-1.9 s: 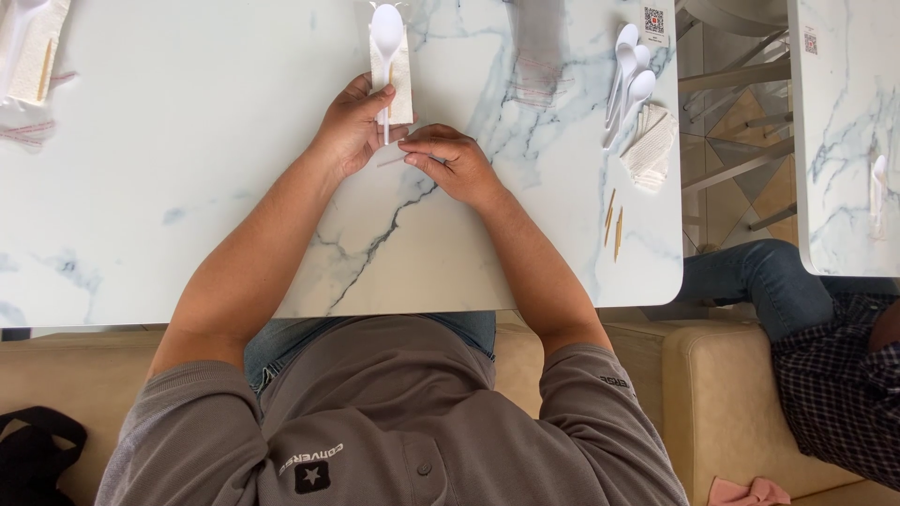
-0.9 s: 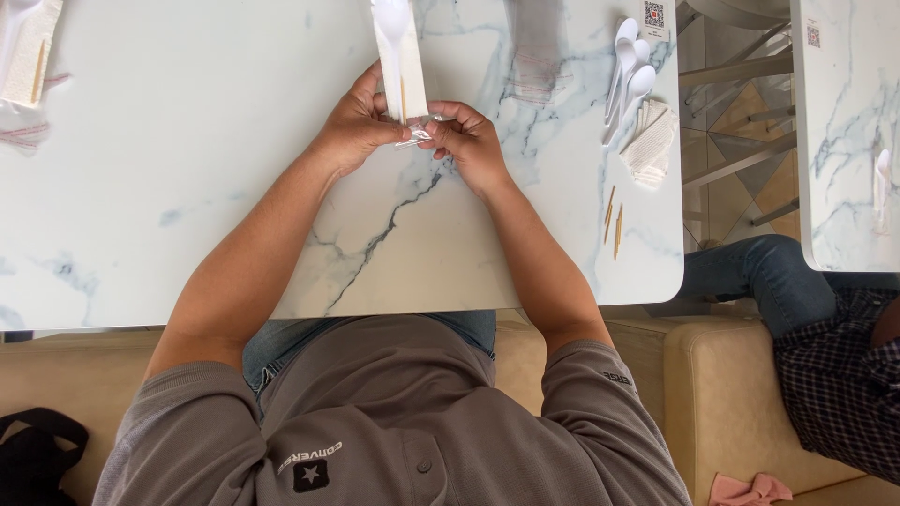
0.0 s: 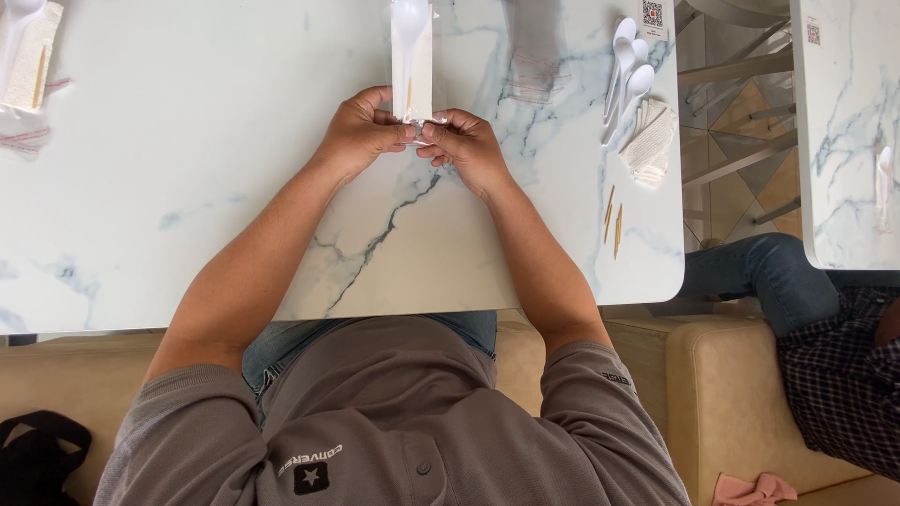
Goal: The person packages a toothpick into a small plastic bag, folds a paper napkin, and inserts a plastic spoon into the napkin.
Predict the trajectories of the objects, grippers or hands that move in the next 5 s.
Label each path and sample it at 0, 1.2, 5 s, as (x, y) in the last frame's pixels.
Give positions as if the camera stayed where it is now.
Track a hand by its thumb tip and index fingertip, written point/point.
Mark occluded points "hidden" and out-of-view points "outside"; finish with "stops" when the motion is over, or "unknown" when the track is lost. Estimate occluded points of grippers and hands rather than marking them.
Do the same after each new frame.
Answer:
right hand: (425, 128)/(424, 125) (431, 129)/(428, 118) (515, 351)/(525, 309)

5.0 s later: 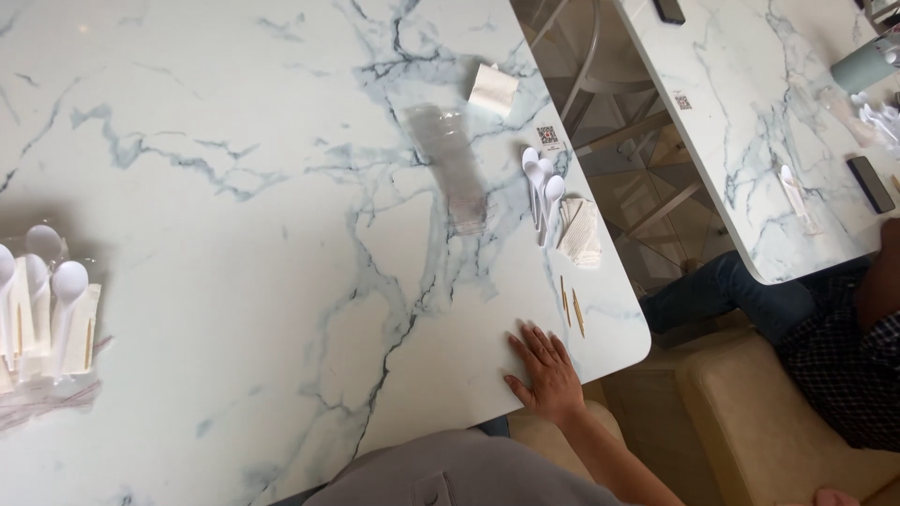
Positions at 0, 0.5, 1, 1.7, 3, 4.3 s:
empty clear plastic bag: (454, 169) (454, 169) (454, 169) (496, 99) (490, 108) (502, 81)
right hand: (508, 376)/(512, 336) (525, 386)/(530, 346) (490, 249)/(512, 210) (484, 161)/(494, 154) (505, 167)/(502, 161) (479, 146)/(490, 121)

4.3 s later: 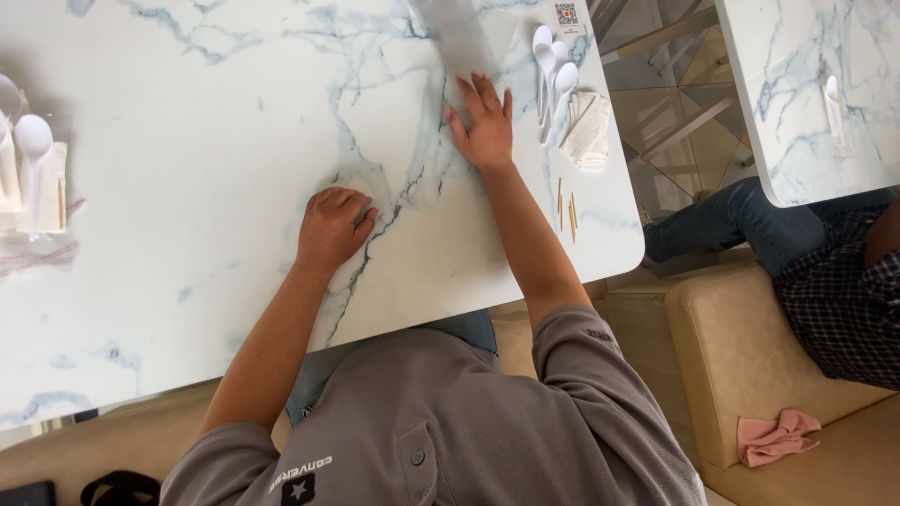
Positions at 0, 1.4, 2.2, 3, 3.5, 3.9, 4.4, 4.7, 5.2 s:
white paper napkin: hidden (590, 125) (587, 129) (587, 130) (589, 131) (599, 128) (431, 141) (384, 168) (390, 172)
empty clear plastic bag: (465, 35) (454, 81) stops
left hand: (370, 209)/(368, 204) (373, 210)/(370, 202) (372, 210)/(370, 202) (373, 210)/(370, 202) (372, 209)/(371, 202) (372, 210)/(370, 204) (385, 188)/(389, 172) (376, 170)/(386, 180) (373, 163)/(383, 160)
right hand: (449, 108)/(459, 79) (578, 143)/(622, 129) (587, 147)/(597, 140) (586, 148)/(606, 142) (599, 136)/(604, 130) (615, 127)/(618, 119) (451, 168)/(450, 160) (381, 209)/(375, 197) (394, 170)/(399, 161)

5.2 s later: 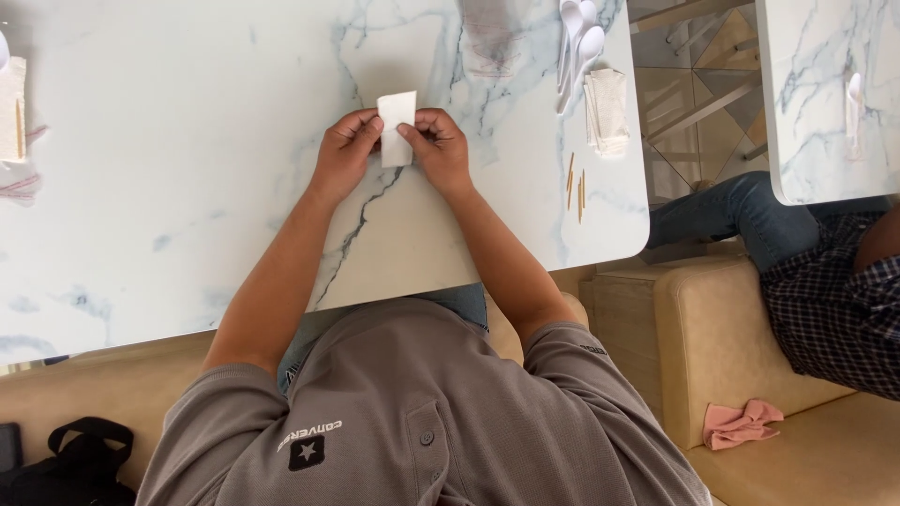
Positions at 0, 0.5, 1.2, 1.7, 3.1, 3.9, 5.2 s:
left hand: (379, 116)/(390, 113) (379, 123)/(387, 127) (388, 127)/(385, 129) (381, 120)/(387, 120) (392, 134)/(395, 140) (397, 141)/(396, 143) (373, 136)/(371, 117)
right hand: (401, 126)/(408, 116) (399, 130)/(413, 106) (382, 150)/(398, 120) (392, 143)/(399, 126) (391, 142)/(398, 114) (412, 128)/(406, 131) (426, 130)/(426, 112)

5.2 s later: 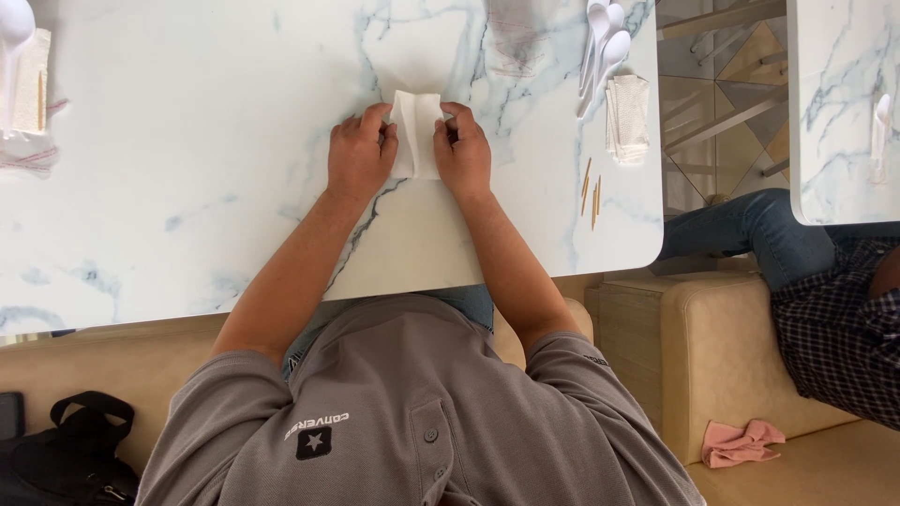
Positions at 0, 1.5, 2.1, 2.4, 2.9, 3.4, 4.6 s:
white paper napkin: (415, 135) (414, 132) (420, 111) (411, 100) (407, 105) (408, 112) (409, 113)
left hand: (388, 128)/(387, 109) (409, 167)/(397, 144) (410, 177)/(393, 164) (410, 173)/(392, 164) (397, 153)/(396, 133) (398, 159)/(394, 127) (400, 167)/(394, 135)
right hand: (442, 126)/(443, 107) (406, 175)/(418, 136) (451, 47)/(436, 42) (429, 8)/outside (425, 127)/(417, 108) (430, 157)/(430, 133) (405, 58)/(413, 27)

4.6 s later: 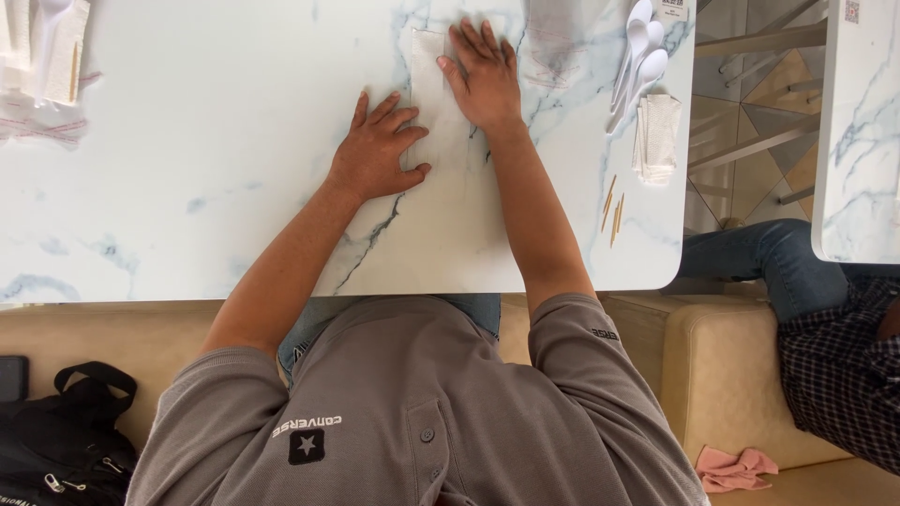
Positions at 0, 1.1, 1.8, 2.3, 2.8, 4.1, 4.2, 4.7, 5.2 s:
left hand: (426, 168)/(423, 135) (424, 155)/(422, 132) (424, 192)/(424, 149) (425, 195)/(423, 151) (424, 179)/(422, 144) (430, 166)/(428, 123) (431, 166)/(428, 124) (428, 168)/(425, 122) (423, 161)/(422, 119)
right hand: (442, 59)/(453, 28) (457, 179)/(459, 173) (419, 156)/(427, 114) (437, 50)/(446, 15) (456, 191)/(453, 175) (445, 155)/(452, 124) (430, 147)/(433, 115) (438, 55)/(445, 21) (458, 195)/(457, 177)

